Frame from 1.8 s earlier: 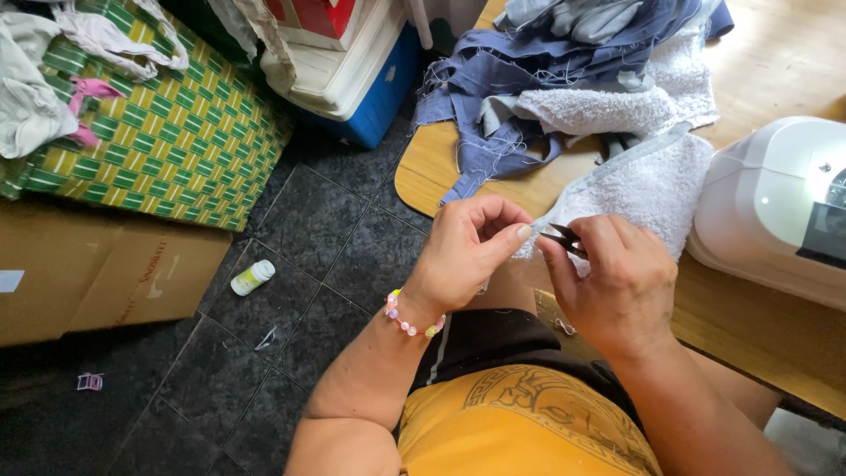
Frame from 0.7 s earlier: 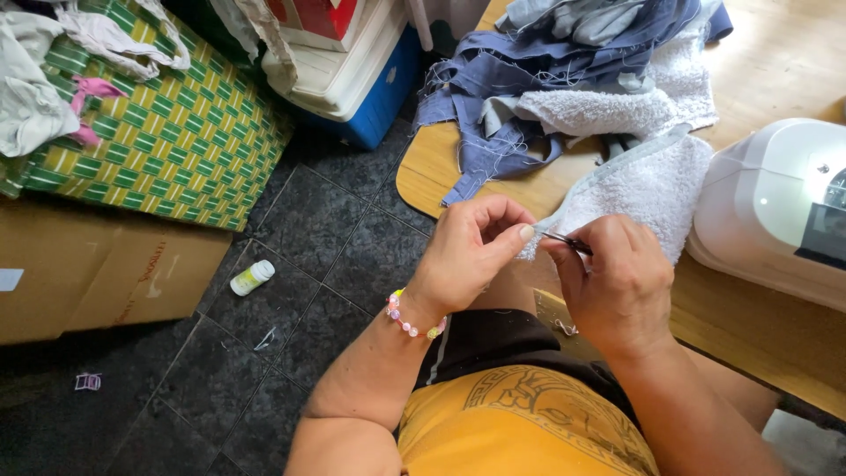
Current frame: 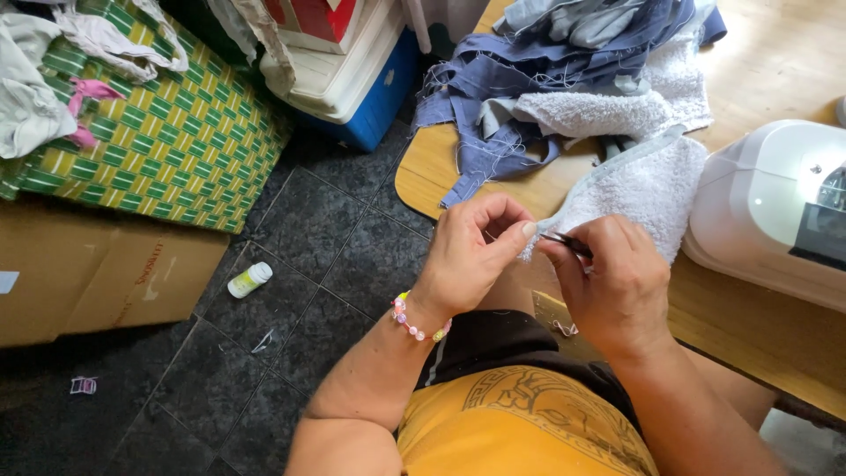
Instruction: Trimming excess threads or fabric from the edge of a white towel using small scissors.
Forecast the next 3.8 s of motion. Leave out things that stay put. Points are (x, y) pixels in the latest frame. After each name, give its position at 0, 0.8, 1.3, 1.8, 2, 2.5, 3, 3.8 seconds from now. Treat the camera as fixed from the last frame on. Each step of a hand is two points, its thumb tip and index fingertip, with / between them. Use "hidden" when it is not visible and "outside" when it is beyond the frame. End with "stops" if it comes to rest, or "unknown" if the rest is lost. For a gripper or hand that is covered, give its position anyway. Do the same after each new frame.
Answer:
white towel with grey trim: (634, 188) (619, 191) (620, 181) (647, 183) (645, 180) (605, 223) (592, 203) (624, 200)
small black thread scissors: (567, 242) (633, 249) (639, 244) (625, 253) (619, 248) (607, 236) (597, 226) (549, 277)
left hand: (531, 223)/(535, 227) (530, 236)/(536, 226) (531, 238)/(541, 227) (549, 244)/(555, 233) (558, 249)/(560, 241) (556, 247)/(557, 243) (488, 233)/(486, 219) (492, 207)/(494, 210)
right hand: (545, 240)/(575, 247) (573, 233)/(607, 209) (600, 202)/(600, 205) (564, 226)/(584, 239) (586, 211)/(598, 231) (594, 199)/(623, 207) (574, 227)/(592, 202) (533, 263)/(527, 260)

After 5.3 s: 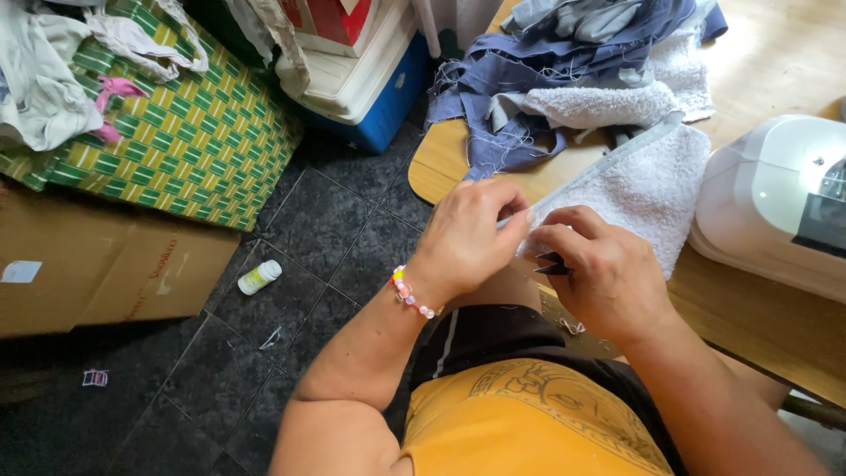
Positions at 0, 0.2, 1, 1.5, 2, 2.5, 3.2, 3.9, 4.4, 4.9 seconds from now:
white towel with grey trim: (632, 189) (628, 189) (642, 175) stops
small black thread scissors: (553, 266) (551, 266) (582, 221) (586, 220) stops
left hand: (528, 214)/(519, 218) (522, 211)/(517, 217) (547, 204)/(551, 203) (550, 205)/(553, 206) stops
right hand: (538, 255)/(537, 242) (538, 252)/(535, 247) (564, 218)/(581, 206) (564, 216)/(585, 206) (563, 215)/(584, 208) (565, 216)/(584, 209) (569, 216)/(594, 217) stops

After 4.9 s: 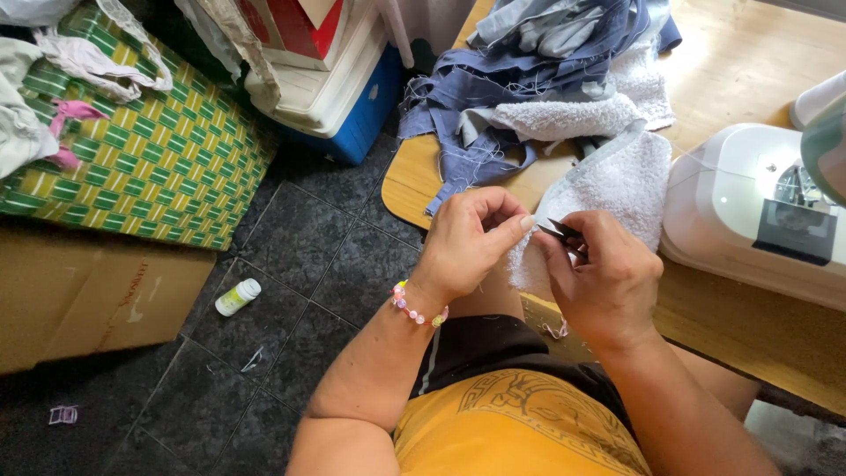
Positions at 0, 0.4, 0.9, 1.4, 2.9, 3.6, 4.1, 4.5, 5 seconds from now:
right hand: (544, 231)/(565, 231) (541, 234)/(562, 234) (541, 234)/(564, 233) (544, 233)/(565, 233) (543, 230)/(567, 232) (541, 232)/(565, 233) (546, 235)/(569, 237) (579, 232)/(560, 204) (541, 229)/(552, 202)

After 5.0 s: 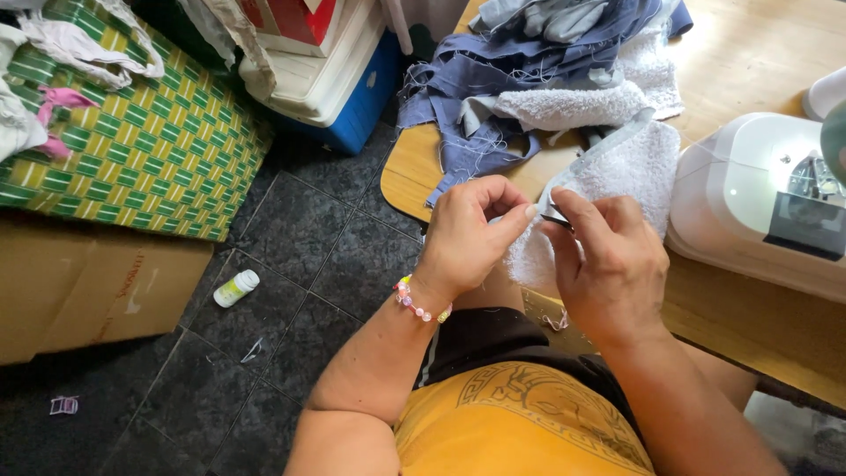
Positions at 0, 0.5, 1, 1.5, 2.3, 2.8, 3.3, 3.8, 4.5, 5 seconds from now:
small black thread scissors: (559, 222) (559, 225) (559, 223) (558, 223) (561, 219) (564, 227) (574, 221) (576, 216) (587, 215) (563, 234)
right hand: (544, 222)/(556, 195) (544, 221)/(554, 195) (544, 222)/(558, 196) (543, 221)/(555, 196) (543, 223)/(570, 217) (546, 224)/(577, 231) (548, 222)/(564, 215) (552, 218)/(563, 210) (564, 209)/(576, 203) (529, 231)/(553, 215)

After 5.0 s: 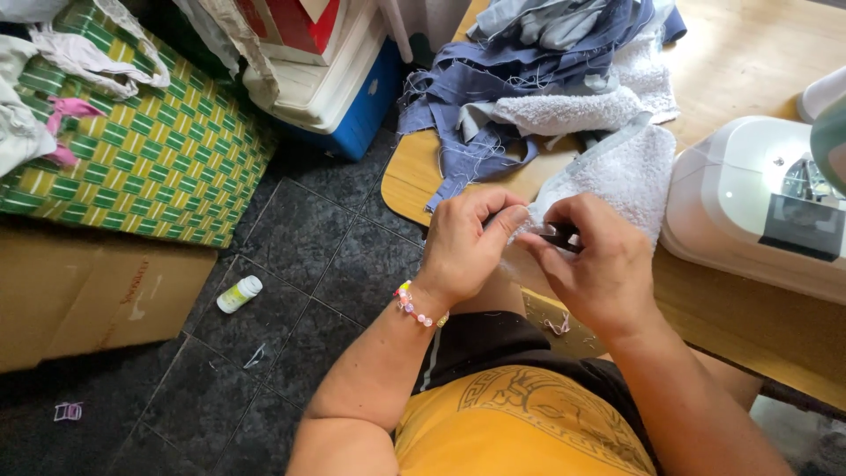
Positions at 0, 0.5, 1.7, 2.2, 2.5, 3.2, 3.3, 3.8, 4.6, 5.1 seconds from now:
white towel with grey trim: (615, 177) (614, 176) (611, 182) (612, 180) (613, 180) (612, 181) (612, 180) (603, 180) (592, 169) (599, 175)
small black thread scissors: (560, 237) (557, 235) (556, 250) (555, 250) (554, 253) (558, 253) (560, 254) (597, 244) (589, 212) (564, 223)
left hand: (521, 203)/(532, 211) (525, 221)/(540, 216) (520, 222)/(525, 219) (514, 217)/(512, 222) (512, 214)/(511, 219) (520, 223)/(524, 224) (523, 225)/(522, 226) (536, 222)/(538, 223) (538, 218)/(540, 216) (536, 217)/(537, 215)
right hand: (526, 234)/(550, 219) (543, 236)/(544, 222) (553, 236)/(538, 240) (551, 237)/(537, 238) (547, 237)/(535, 240) (550, 234)/(541, 238) (553, 233)/(542, 237) (560, 226)/(555, 216) (568, 228)/(586, 173) (568, 227)/(571, 207)

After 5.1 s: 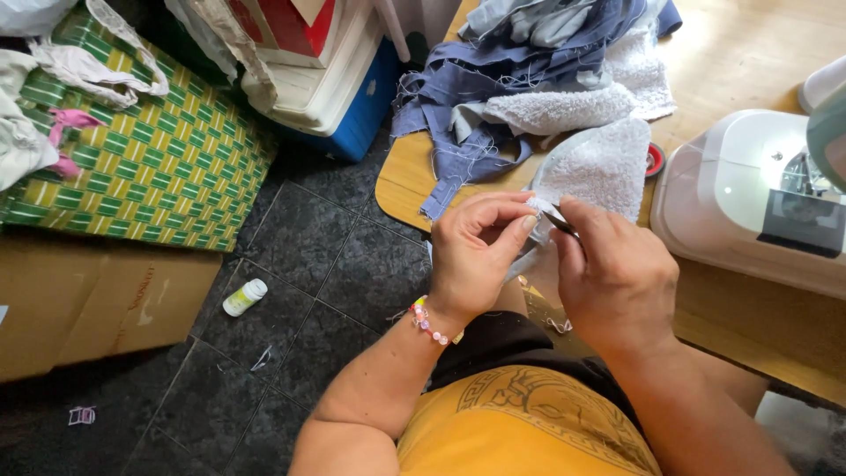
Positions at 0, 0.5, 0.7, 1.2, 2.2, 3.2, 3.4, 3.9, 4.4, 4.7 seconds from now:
small black thread scissors: (560, 223) (557, 223) (555, 223) (556, 220) (561, 223) (588, 231) (581, 237) (590, 223) (565, 222) (562, 223)
right hand: (565, 227)/(567, 207) (561, 228)/(563, 207) (557, 225)/(563, 206) (554, 221)/(561, 205) (557, 220)/(560, 209) (556, 217)/(555, 216) (552, 221)/(550, 221) (562, 219)/(586, 172) (562, 225)/(567, 207) (565, 226)/(565, 207)

